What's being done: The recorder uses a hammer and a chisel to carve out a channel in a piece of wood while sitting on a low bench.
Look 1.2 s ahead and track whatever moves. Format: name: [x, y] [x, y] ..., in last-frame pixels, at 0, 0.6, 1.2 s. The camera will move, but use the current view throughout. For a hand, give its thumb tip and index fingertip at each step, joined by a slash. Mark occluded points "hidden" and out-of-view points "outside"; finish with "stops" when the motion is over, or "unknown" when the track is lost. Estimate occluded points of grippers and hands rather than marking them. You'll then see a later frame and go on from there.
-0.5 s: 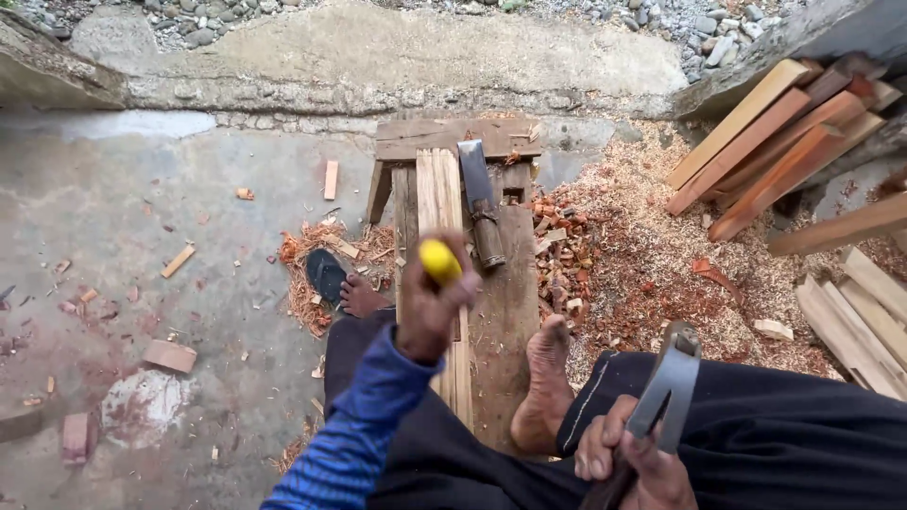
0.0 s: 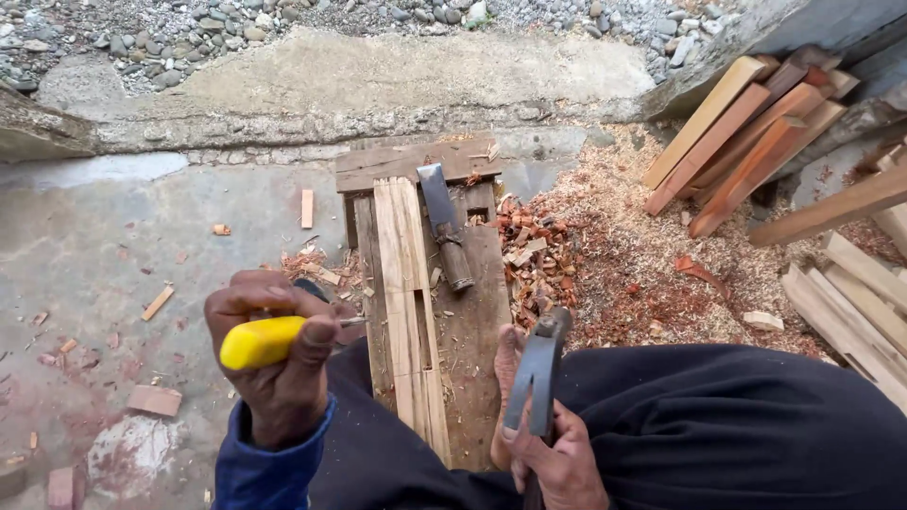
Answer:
yellow-handled chisel: [279, 339] [384, 240] [428, 213]
metal claw hammer: [536, 390] [524, 367] [556, 364]
left hand: [328, 321]/[284, 313] [404, 221]/[400, 219] [454, 199]/[442, 215]
right hand: [511, 426]/[519, 426] [504, 408]/[507, 385] [517, 398]/[527, 392]

